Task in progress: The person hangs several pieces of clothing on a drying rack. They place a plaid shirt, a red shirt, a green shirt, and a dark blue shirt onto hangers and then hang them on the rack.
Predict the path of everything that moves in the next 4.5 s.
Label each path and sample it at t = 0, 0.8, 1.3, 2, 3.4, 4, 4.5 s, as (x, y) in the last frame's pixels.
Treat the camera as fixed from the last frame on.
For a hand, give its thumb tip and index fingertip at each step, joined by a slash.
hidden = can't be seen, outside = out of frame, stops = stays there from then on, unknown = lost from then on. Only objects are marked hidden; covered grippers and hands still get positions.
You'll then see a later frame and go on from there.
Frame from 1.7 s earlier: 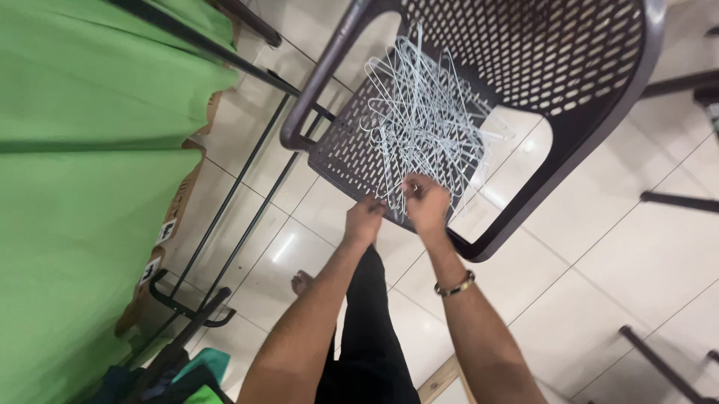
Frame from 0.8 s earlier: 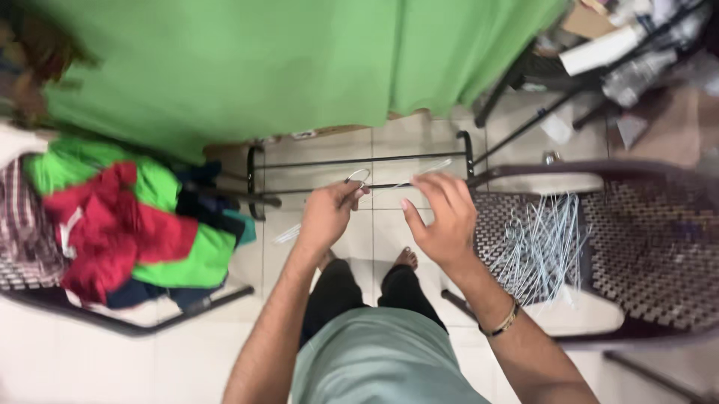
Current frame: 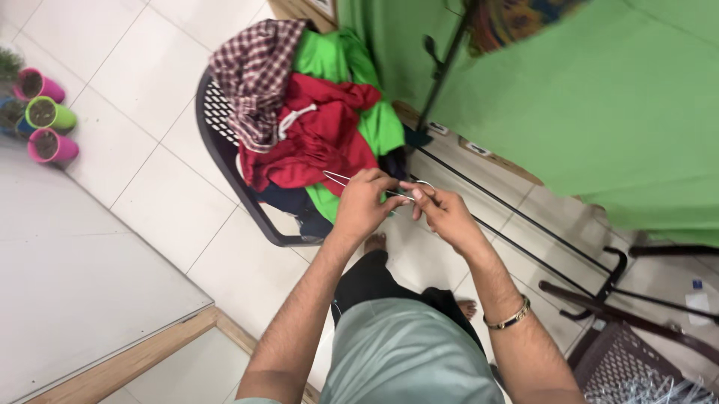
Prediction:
light blue wire hanger: (376, 191) (343, 134) (365, 96) (580, 58) (630, 241) (599, 238) (666, 215)
red plaid shirt: (254, 76) (251, 52) (264, 18) (490, 123) (529, 196) (543, 165) (496, 159)
left hand: (404, 202)/(397, 185) (263, 134)/(263, 121) (277, 53)/(275, 40) (500, 93)/(549, 7) (525, 139)/(521, 122) (600, 66)/(603, 60) (580, 92)/(562, 102)
right hand: (415, 193)/(403, 187) (366, 143)/(357, 151) (374, 129)/(377, 122) (556, 104)/(573, 85) (588, 241)/(608, 246) (574, 251)/(586, 258) outside/(635, 304)

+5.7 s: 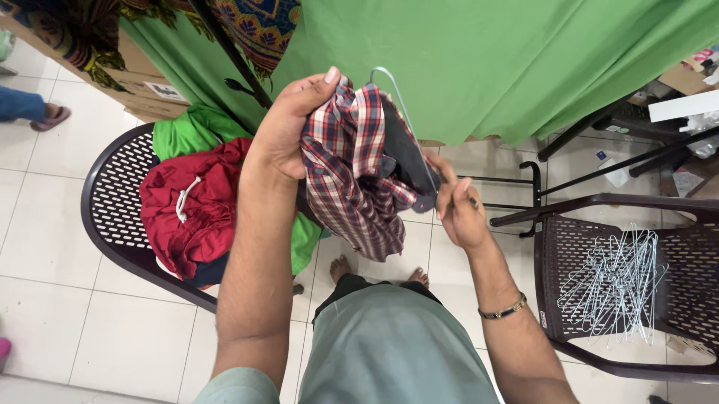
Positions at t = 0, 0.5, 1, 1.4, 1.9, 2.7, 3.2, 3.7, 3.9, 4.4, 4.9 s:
light blue wire hanger: (413, 140) (420, 143) (429, 138) (418, 164) (406, 179) (404, 170) (415, 165) (438, 159) (457, 151) (469, 119) (453, 106)
red plaid shirt: (359, 168) (388, 172) (422, 186) (404, 187) (391, 189) (395, 187) (402, 189) (428, 197) (437, 193) (423, 171) (407, 155)
left hand: (334, 68)/(345, 87) (396, 120)/(340, 104) (365, 130)/(352, 106) (364, 125)/(370, 120) (350, 129)/(366, 122) (357, 119)/(353, 111) (387, 128)/(383, 118) (417, 145)/(414, 136) (401, 127)/(404, 114) (386, 125)/(393, 120) (380, 108)/(380, 105)
right hand: (474, 176)/(439, 210) (486, 182)/(454, 190) (501, 184)/(478, 211) (478, 194)/(470, 227) (454, 214)/(456, 249) (450, 206)/(449, 235) (423, 180)/(430, 188) (450, 146)/(450, 144) (464, 129)/(466, 135) (492, 131)/(533, 91) (500, 154)/(509, 148)

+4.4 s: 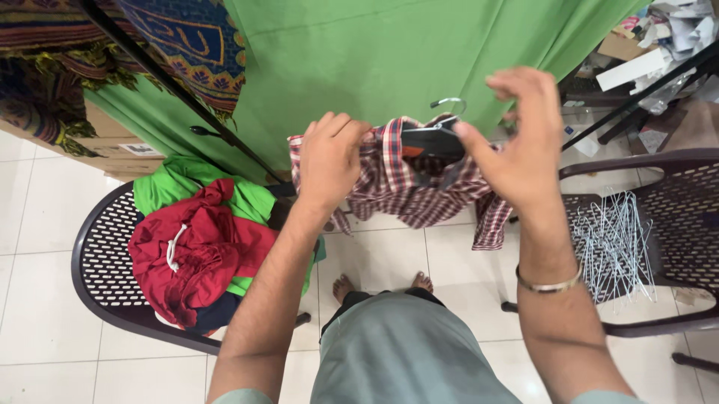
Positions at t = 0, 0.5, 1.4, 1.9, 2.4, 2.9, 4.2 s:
light blue wire hanger: (438, 123) (421, 114) (419, 129) (430, 141) (435, 153) (450, 149) (518, 124)
red plaid shirt: (404, 180) (386, 166) (404, 181) (414, 188) (438, 217) (439, 214) (483, 184)
left hand: (361, 141)/(367, 136) (353, 126)/(352, 123) (346, 135)/(349, 129) (372, 134)/(373, 129) (420, 146)/(416, 138) (438, 154)/(440, 130) (507, 134)/(524, 124)
right hand: (460, 133)/(490, 90) (474, 152)/(480, 145) (489, 150)/(504, 145) (469, 178)/(476, 171) (475, 191)/(483, 185) (485, 186)/(491, 181) (523, 185)/(530, 179)

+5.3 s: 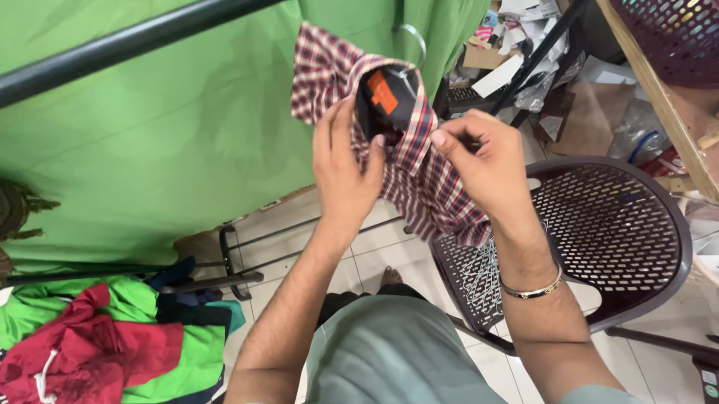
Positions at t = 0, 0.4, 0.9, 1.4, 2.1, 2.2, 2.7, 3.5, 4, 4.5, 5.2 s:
light blue wire hanger: (407, 73) (450, 16) outside outside outside outside hidden hidden hidden hidden hidden
red plaid shirt: (399, 140) (448, 119) (492, 103) (528, 86) (520, 88) (523, 89) outside stops
red drawstring shorts: (84, 353) (84, 353) (84, 353) (84, 353) (84, 353) (84, 353) (84, 353) (84, 353) (84, 353) outside outside
left hand: (376, 139)/(349, 99) (441, 85)/(405, 32) (499, 51)/outside (523, 8)/outside (518, 21)/outside (520, 25)/outside (412, 112)/(387, 79) (122, 345)/(114, 327) outside outside/(136, 402) outside
right hand: (435, 135)/(439, 136) (470, 89)/(473, 94) (533, 62)/(536, 67) (567, 9)/(561, 15) (563, 12)/(560, 15) (562, 13)/(560, 14) (495, 128)/(506, 124) (128, 367)/(130, 359) outside outside outside

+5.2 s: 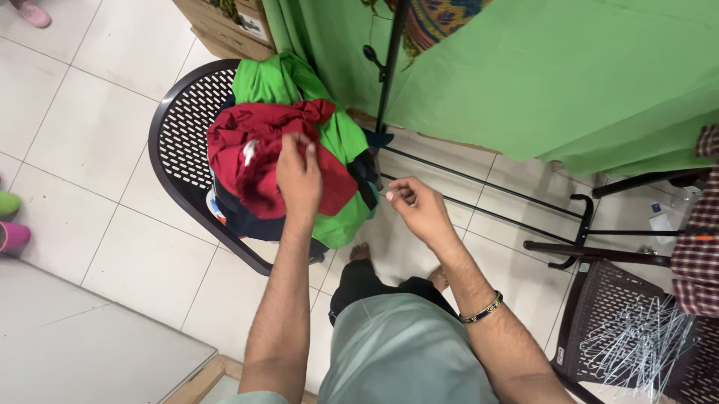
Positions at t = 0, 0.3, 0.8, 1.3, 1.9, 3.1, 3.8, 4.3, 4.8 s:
red drawstring shorts: (275, 157) (349, 145) (518, 188) (560, 199) (558, 165) (429, 148) (410, 148) (408, 151) (404, 139)
left hand: (311, 145)/(307, 141) (479, 150)/(490, 129) (595, 172)/(642, 127) (525, 200)/(531, 176) (477, 126)/(457, 112) (325, 118)/(324, 91) (289, 144)/(278, 124) (338, 145)/(333, 119) (339, 138)/(331, 110)
right hand: (389, 196)/(392, 187) (455, 206)/(465, 162) (663, 180)/(670, 153) outside outside (436, 117)/(444, 126) (410, 87)/(424, 108) (392, 94)/(403, 103) (392, 90)/(402, 99)

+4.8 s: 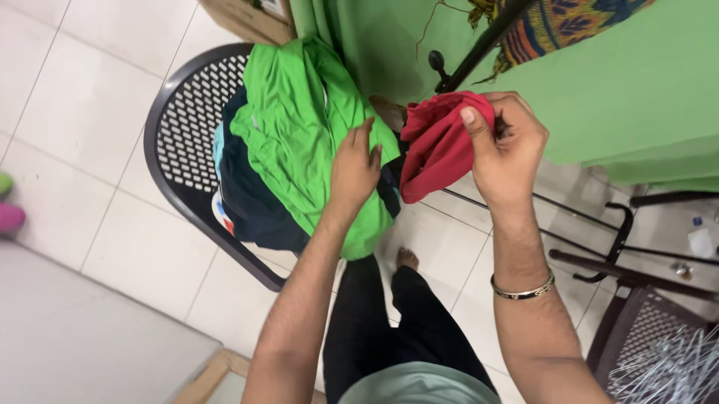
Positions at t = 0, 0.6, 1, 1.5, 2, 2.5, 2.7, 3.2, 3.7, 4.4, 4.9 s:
red drawstring shorts: (440, 144) (435, 154) (446, 159) (463, 129) (454, 135) (404, 133) (382, 114) (383, 97) (384, 88) (375, 73) (384, 68)
dark perforated plastic chair: (242, 163) (251, 186) (248, 191) (257, 194) (223, 249) stops
left hand: (378, 147)/(370, 117) (370, 214)/(349, 193) (370, 203)/(346, 180) (377, 206)/(347, 185) (413, 146)/(382, 100) (361, 86)/(366, 70) (350, 52)/(356, 32) (410, 33)/(402, 7) (405, 66)/(402, 53) (402, 75)/(405, 63) (400, 71)/(387, 51)
right hand: (463, 106)/(472, 115) (445, 108)/(457, 112) (465, 112)/(473, 117) (489, 76)/(491, 84) (472, 92)/(476, 99) (418, 139)/(419, 116) (404, 114)/(414, 111) (415, 89)/(430, 101) (417, 103)/(418, 115) (426, 92)/(429, 106) (423, 81)/(436, 76)

